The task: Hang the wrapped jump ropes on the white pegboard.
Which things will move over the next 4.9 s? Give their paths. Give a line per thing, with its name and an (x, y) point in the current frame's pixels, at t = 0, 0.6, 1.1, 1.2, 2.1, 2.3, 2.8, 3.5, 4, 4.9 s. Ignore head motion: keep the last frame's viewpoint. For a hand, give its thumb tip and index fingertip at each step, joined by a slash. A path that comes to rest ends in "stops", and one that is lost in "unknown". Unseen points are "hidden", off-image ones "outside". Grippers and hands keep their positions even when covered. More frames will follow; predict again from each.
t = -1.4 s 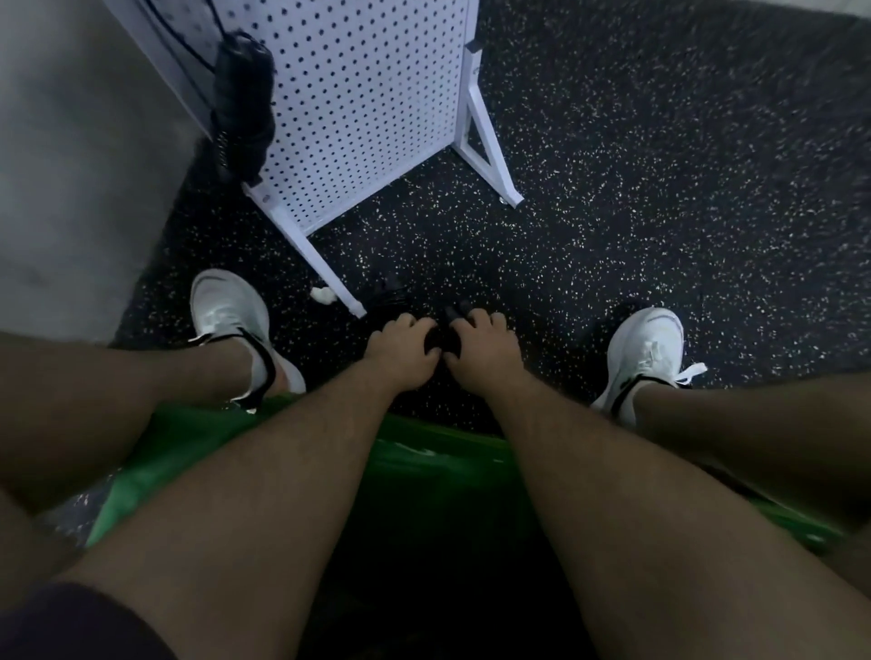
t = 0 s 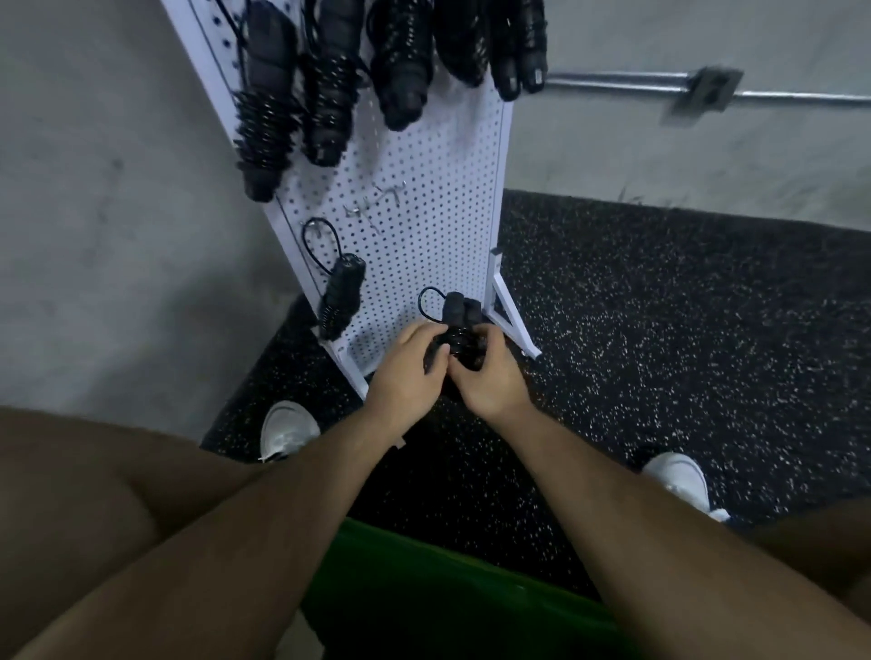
black wrapped jump rope: (463, 335) (411, 278) (411, 274) (405, 274) (388, 270) stops
black wrapped jump rope: (417, 421) (417, 421) (417, 421) (417, 421) (417, 421) (417, 421) (438, 407) (489, 355) (488, 302) (397, 264)
left hand: (444, 346)/(444, 329) (389, 302)/(387, 271) (387, 297)/(390, 266) (382, 296)/(385, 266) (403, 401)/(401, 377) (418, 452)/(411, 421) (443, 460)/(433, 420) (482, 393)/(466, 365) (460, 324)/(458, 294) (410, 330)/(398, 269)
right hand: (445, 354)/(470, 333) (393, 309)/(421, 271) (391, 302)/(420, 266) (387, 300)/(412, 265) (416, 429)/(419, 393) (431, 472)/(441, 434) (446, 473)/(445, 435) (484, 400)/(489, 382) (478, 311)/(491, 288) (407, 211)/(414, 196)

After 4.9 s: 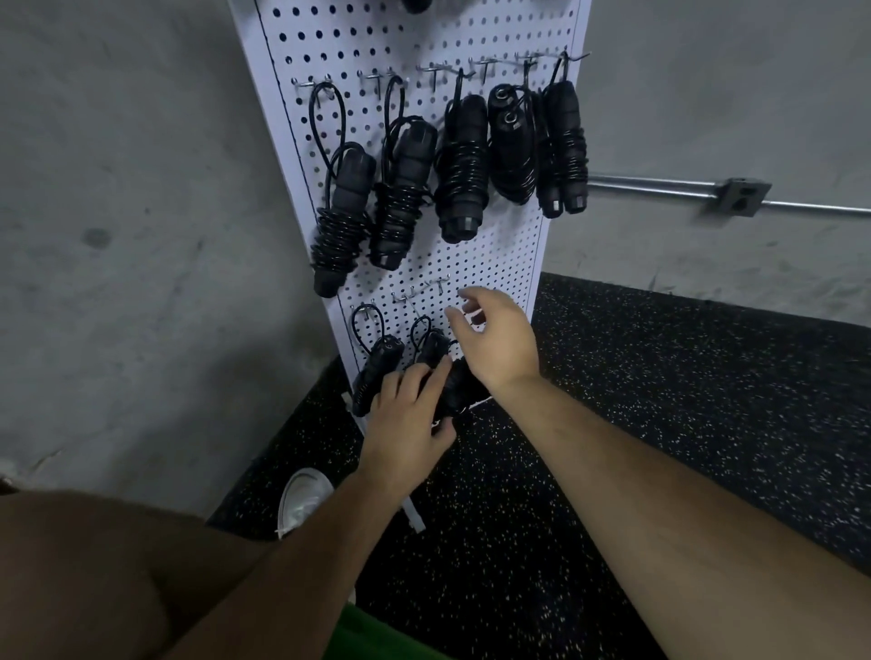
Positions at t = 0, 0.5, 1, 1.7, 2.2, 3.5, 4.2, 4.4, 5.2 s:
black wrapped jump rope: (456, 386) (443, 370) (444, 365) (450, 367) (455, 371) (457, 369) (477, 354) (478, 346) (465, 338)
metal pegboard hook: (433, 284) (426, 289) (448, 286) (453, 283) (455, 281) (453, 295) stops
left hand: (446, 420)/(440, 359) (438, 411)/(433, 353) (438, 402)/(429, 346) (440, 400)/(432, 347) (441, 405)/(435, 349) (443, 398)/(436, 343) (466, 383)/(456, 338) (471, 376)/(457, 335) (468, 396)/(455, 360)
right hand: (453, 310)/(460, 296) (430, 284)/(429, 287) (462, 288)/(460, 290) (471, 285)/(467, 284) (482, 280)/(474, 284) (473, 314)/(470, 316) (500, 320)/(494, 314) (496, 311)/(491, 305) (480, 363)/(495, 323)

